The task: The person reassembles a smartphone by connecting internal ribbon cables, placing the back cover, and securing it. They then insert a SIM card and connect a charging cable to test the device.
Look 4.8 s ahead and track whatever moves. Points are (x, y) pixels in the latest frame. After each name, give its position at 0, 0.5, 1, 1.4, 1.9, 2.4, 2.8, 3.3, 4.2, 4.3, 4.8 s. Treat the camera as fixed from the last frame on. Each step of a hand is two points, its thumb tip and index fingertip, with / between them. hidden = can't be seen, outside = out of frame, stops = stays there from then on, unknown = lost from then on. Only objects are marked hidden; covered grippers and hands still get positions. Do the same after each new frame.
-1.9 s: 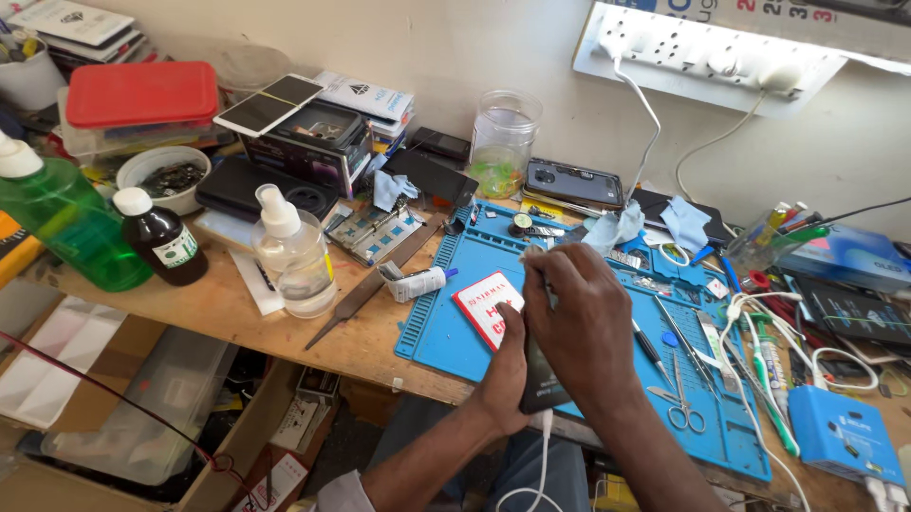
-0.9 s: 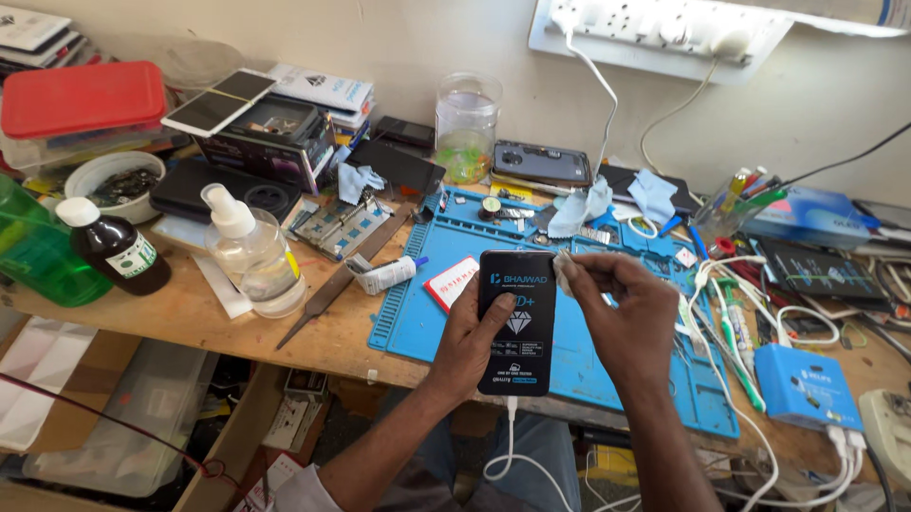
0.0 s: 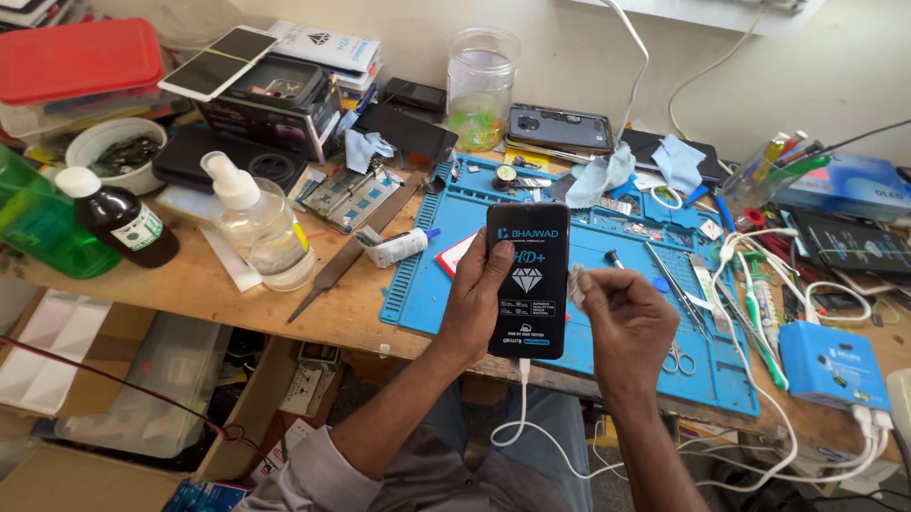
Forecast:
black smartphone with printed screen film: (527, 280) (504, 261) (507, 270) (543, 305) (549, 320) (559, 325) (566, 335) (565, 335) (515, 247) (511, 257) (506, 258)
small crumpled white wipe: (578, 286) (552, 323) (549, 319) (589, 257) (603, 254) (656, 231) (613, 265) (609, 262) (593, 322) (581, 325) (548, 327)
white charging cable: (520, 427) (517, 412) (521, 422) (526, 439) (513, 438) (508, 436) (509, 439) (509, 442) (569, 441) (568, 439) (554, 423)
left hand: (503, 244)/(524, 231) (482, 226)/(503, 216) (491, 239)/(508, 228) (534, 265)/(552, 250) (546, 283)/(564, 266) (558, 290)/(570, 284) (570, 297)/(577, 289) (568, 298)/(577, 292) (470, 212)/(513, 198) (456, 223)/(514, 202) (462, 238)/(525, 221)
right hand: (581, 279)/(584, 276) (550, 319)/(552, 316) (553, 314)/(556, 311) (590, 252)/(594, 251) (599, 255)/(601, 251) (666, 217)/(664, 219) (594, 268)/(596, 251) (588, 259)/(584, 255) (579, 312)/(580, 295) (566, 319)/(569, 301) (520, 341)/(561, 285)

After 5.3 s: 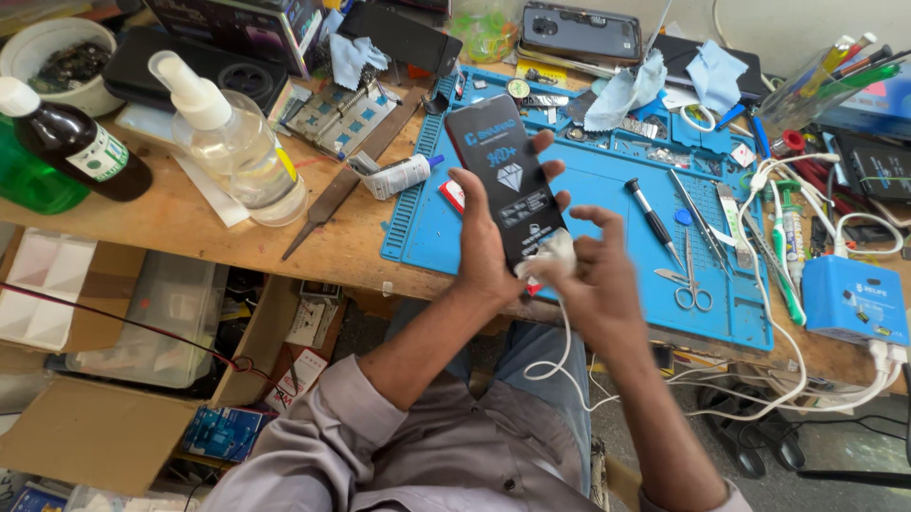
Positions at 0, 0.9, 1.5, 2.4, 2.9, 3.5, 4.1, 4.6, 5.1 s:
black smartphone with printed screen film: (510, 183) (504, 183) (506, 174) (612, 170) (577, 190) (571, 208) (576, 274) (556, 256) (547, 247)
small crumpled white wipe: (548, 259) (518, 277) (702, 212) (731, 162) stops
white charging cable: (561, 364) (548, 361) (539, 357) (542, 334) (549, 329) (543, 336) (562, 376) (528, 362) (521, 363)
left hand: (452, 169)/(524, 135) (453, 161)/(507, 126) (447, 146)/(516, 107) (540, 239)/(541, 244) (553, 231)/(563, 203) (546, 245)/(556, 215) (558, 229)/(566, 208) (538, 178)/(550, 187) (539, 191)/(536, 218)
right hand: (538, 273)/(579, 227) (538, 288)/(533, 263) (671, 248)/(674, 225) (600, 237)/(601, 222) (605, 228)/(583, 233) (599, 260)/(588, 241) (629, 225)/(604, 236) (571, 264)/(566, 248) (560, 281)/(560, 255)

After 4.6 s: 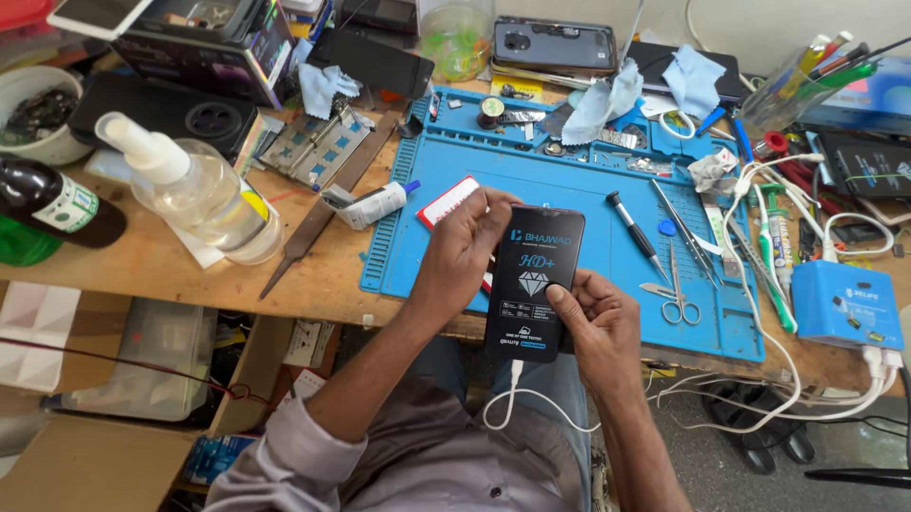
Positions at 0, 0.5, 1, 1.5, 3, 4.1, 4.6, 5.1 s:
black smartphone with printed screen film: (534, 283) (526, 273) (611, 236) (438, 226) (417, 229) (420, 223) (419, 225) (411, 225)
white charging cable: (511, 395) (505, 395) (610, 419) (471, 345) hidden hidden hidden hidden
left hand: (509, 208)/(523, 214) (513, 219)/(512, 245) (436, 247)/(442, 230) (416, 201)/(430, 186) (412, 220)/(399, 193) (419, 220)/(407, 175) (420, 218)/(410, 177) (413, 214)/(401, 176)
right hand: (551, 290)/(546, 272) (541, 307)/(541, 278) (644, 247)/(627, 232) (563, 191)/(550, 183) (668, 109)/(654, 75) (751, 199)/(745, 184) (769, 187)/(772, 176) (757, 198)/(758, 195)

